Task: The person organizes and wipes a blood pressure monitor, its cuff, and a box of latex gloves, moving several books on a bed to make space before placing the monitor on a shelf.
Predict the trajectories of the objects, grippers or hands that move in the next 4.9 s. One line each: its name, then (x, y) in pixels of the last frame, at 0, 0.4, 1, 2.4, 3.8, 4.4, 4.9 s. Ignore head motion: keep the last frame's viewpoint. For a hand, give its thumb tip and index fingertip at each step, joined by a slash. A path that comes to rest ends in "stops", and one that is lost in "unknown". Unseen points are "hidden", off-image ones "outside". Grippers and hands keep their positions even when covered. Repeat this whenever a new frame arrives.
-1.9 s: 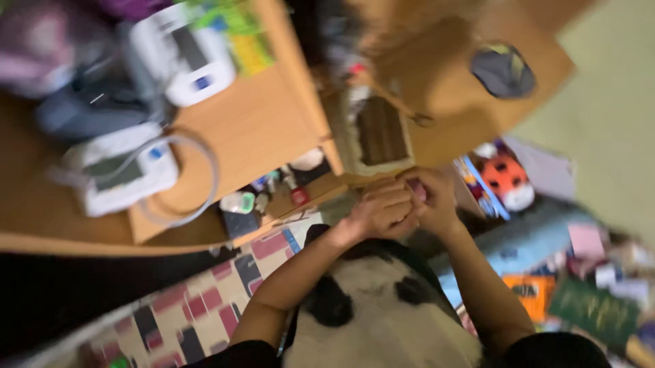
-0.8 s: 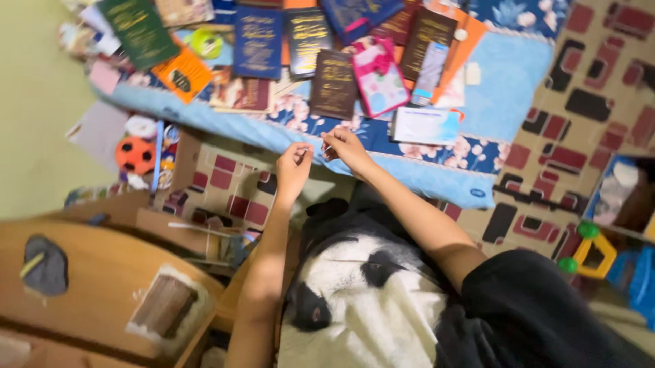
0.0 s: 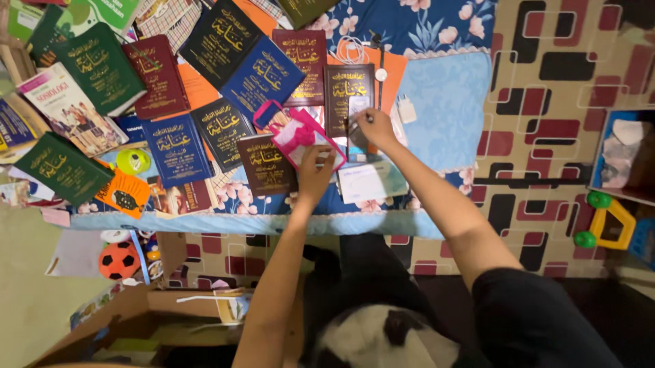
white charging cable: (351, 49) (351, 49) (345, 44) (360, 258) (307, 200) (316, 207) (303, 262)
left hand: (333, 154)/(332, 152) (319, 153)/(318, 149) (319, 155)/(318, 151) (350, 256)/(355, 245) (311, 272)/(310, 258) (306, 225)/(309, 215) (282, 271)/(281, 260)
right hand: (357, 116)/(357, 117) (329, 73)/(332, 65) (346, 56)/(348, 47) (368, 305)/(369, 323) (296, 209)/(275, 183) (325, 244)/(266, 250) (286, 224)/(303, 237)

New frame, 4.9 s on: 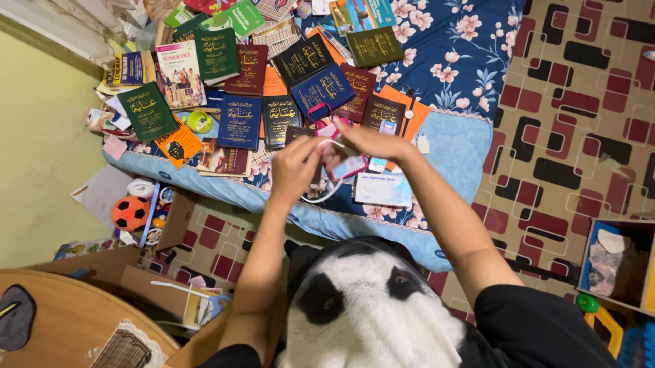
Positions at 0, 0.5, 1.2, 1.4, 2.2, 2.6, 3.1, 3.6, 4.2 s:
white charging cable: (333, 164) (361, 124) (351, 165) (367, 143) (363, 187) (356, 191) (328, 200) (333, 208) (351, 201)
left hand: (324, 146)/(326, 139) (331, 166)/(337, 159) (319, 150)/(320, 144) (334, 169)/(342, 160) (353, 185)/(360, 174) (343, 196)/(349, 186) (311, 203)/(319, 194) (309, 212)/(323, 204) (336, 201)/(342, 188)
right hand: (337, 118)/(335, 157) (370, 95)/(334, 98) (365, 134)/(327, 184) (386, 111)/(333, 135) (353, 198)/(357, 218) (351, 194)/(339, 208) (318, 197)/(313, 207) (319, 205)/(317, 218) (350, 189)/(340, 183)

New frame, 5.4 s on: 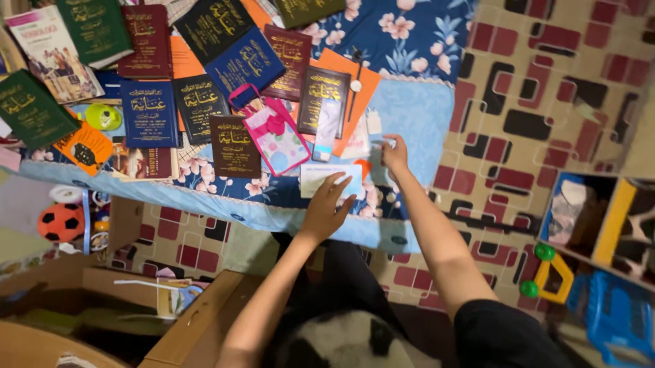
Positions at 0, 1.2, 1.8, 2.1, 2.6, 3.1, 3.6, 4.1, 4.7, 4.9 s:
white charger plug: (374, 123) (211, 277) outside outside outside outside outside outside outside outside
left hand: (355, 198)/(351, 178) (209, 303)/(172, 289) outside outside outside outside outside outside outside outside
right hand: (383, 138)/(384, 134) (217, 288)/(203, 278) outside outside outside outside outside outside outside outside

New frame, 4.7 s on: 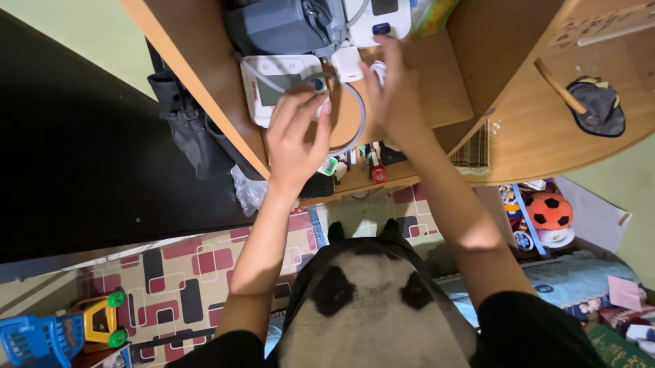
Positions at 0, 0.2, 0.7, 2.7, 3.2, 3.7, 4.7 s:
white charging cable: (378, 73) (371, 109) (341, 96) (277, 42) (283, 44) (289, 47) (289, 47)
left hand: (331, 110)/(328, 99) (342, 124)/(333, 100) (340, 100)/(338, 81) unknown
right hand: (359, 67)/(370, 43) (359, 86)/(350, 63) (336, 82)/(323, 46) (293, 45)/(291, 36) (305, 55)/(298, 50) (317, 54)/(315, 41) (551, 230)/(530, 241)

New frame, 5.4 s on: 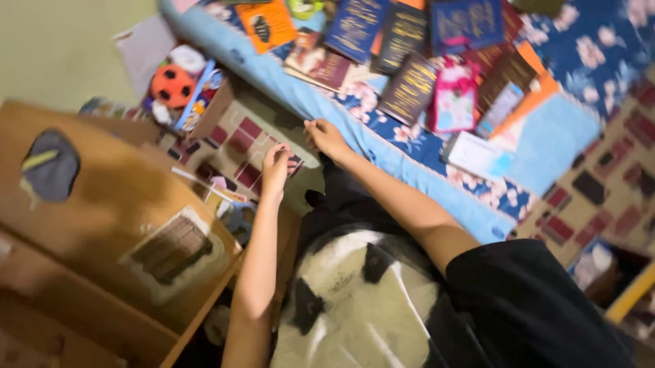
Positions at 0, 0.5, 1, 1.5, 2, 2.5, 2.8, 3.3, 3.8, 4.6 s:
box of latex gloves: (478, 156) (478, 156) (476, 158) (467, 162) (393, 154) (258, 189) (209, 212) (129, 203) (121, 213) (87, 190)
grey and yellow cloth: (50, 165) (50, 165) (50, 165) (50, 165) (50, 165) (50, 165) (50, 165) (50, 165) (90, 167) (21, 177)
left hand: (287, 150)/(289, 146) (398, 147)/(396, 149) (434, 164)/(429, 166) (427, 166)/(410, 154) (362, 173)/(352, 162) (262, 212)/(247, 205) (222, 240)/(212, 234) (155, 226)/(152, 236) (151, 228)/(155, 236) (110, 205)/(113, 215)
right hand: (307, 122)/(307, 134) (421, 142)/(435, 137) (458, 178)/(478, 140) (463, 177)/(472, 136) (412, 184)/(393, 158) (292, 211)/(259, 211) (205, 178)/(187, 180) (77, 160)/(58, 152) (104, 171)/(77, 162) (67, 179)/(42, 176)

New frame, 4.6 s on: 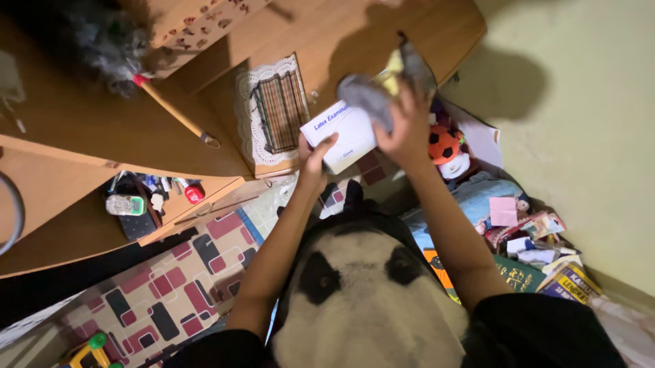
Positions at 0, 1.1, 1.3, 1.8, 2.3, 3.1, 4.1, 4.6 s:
box of latex gloves: (353, 131) (356, 101) (371, 82) (365, 114) (373, 116) (364, 136) (129, 262) (22, 217)
grey and yellow cloth: (389, 84) (432, 69) (374, 120) (397, 99) (416, 83) (421, 71) (325, 115) (325, 115)
left hand: (332, 140)/(325, 126) (326, 122)/(344, 114) (324, 120)/(342, 110) (347, 137)/(330, 117) (374, 152)/(354, 124) (347, 151)/(325, 126) (113, 287)/(114, 260) outside
right hand: (369, 125)/(382, 103) (399, 107)/(424, 76) (351, 160)/(366, 129) (382, 139)/(383, 112) (394, 125)/(399, 107) (416, 93)/(423, 81) (161, 292)/(122, 285) (80, 232)/(20, 225)

